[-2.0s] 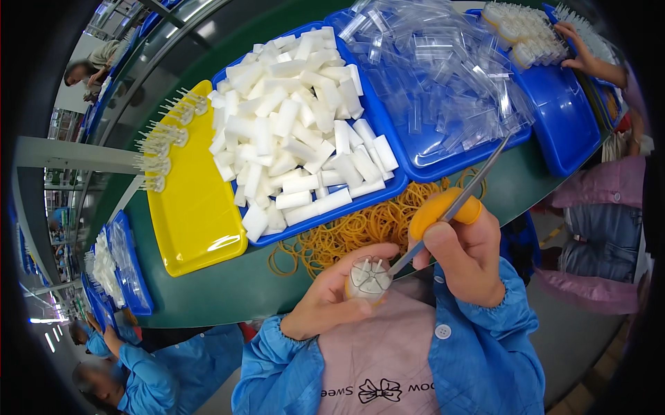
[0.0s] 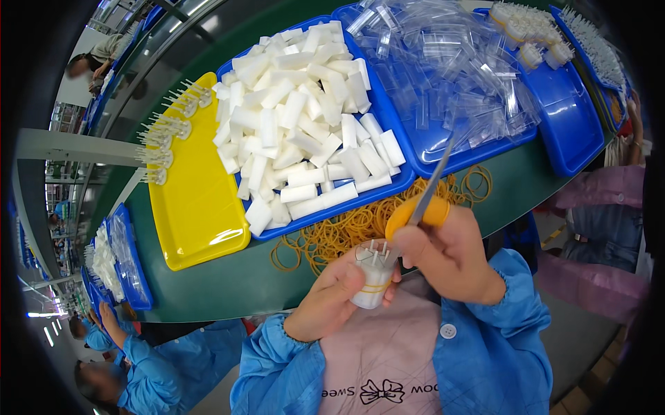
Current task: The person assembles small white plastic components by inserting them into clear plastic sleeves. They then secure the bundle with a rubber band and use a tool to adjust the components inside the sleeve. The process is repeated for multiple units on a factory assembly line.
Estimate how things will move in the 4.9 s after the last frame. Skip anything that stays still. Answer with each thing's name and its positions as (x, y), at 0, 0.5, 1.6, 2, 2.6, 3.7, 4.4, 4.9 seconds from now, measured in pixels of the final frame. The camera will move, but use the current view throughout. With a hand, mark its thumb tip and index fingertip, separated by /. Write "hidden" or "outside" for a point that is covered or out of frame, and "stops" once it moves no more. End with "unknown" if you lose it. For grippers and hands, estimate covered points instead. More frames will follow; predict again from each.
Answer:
rubber-banded bundle of white parts in clear sleeves: (373, 274) (372, 273) (350, 264) (351, 264) (352, 272) (350, 268) (344, 253) (373, 262)
metal tweezers: (429, 192) (426, 193) (363, 198) (380, 168) (385, 179) (431, 182) (517, 173) (510, 179)
left hand: (353, 267)/(394, 246) (356, 263)/(394, 241) (337, 264)/(357, 228) (332, 265)/(361, 226) (324, 267)/(371, 245) (321, 260)/(375, 236) (307, 235)/(367, 215) (338, 249)/(391, 224)
right hand: (400, 235)/(394, 233) (409, 210)/(398, 211) (357, 239)/(359, 227) (369, 205)/(366, 209) (367, 230)/(365, 235) (399, 216)/(393, 207) (526, 182)/(530, 162) (384, 290)/(381, 229)

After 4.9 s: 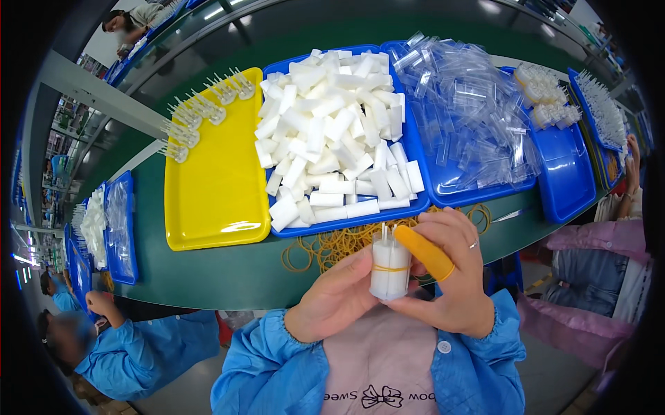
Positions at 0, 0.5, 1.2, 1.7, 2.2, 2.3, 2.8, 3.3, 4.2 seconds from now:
left hand: (367, 249)/(408, 238) (375, 257)/(396, 230) (382, 269)/(395, 231) (387, 273)/(391, 228) (382, 259)/(403, 240) (380, 260)/(404, 238) (387, 258)/(402, 237) (383, 250)/(410, 236) (384, 274)/(396, 236)
right hand: (394, 295)/(405, 238) (400, 293)/(402, 247) (395, 296)/(393, 252) (391, 297)/(391, 249) (399, 295)/(412, 243) (399, 293)/(410, 247) (399, 299)/(406, 246) (403, 293)/(414, 241) (405, 294)/(408, 254)

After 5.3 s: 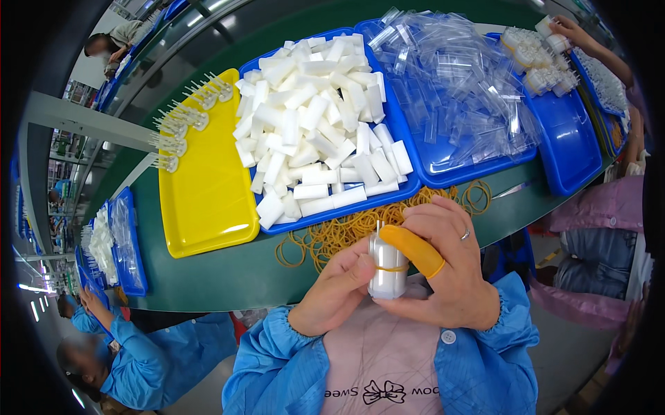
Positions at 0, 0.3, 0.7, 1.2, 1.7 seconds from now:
left hand: (367, 255)/(398, 236) (361, 254)/(400, 238) (377, 270)/(387, 222) (368, 260)/(396, 229) (361, 254)/(399, 237)

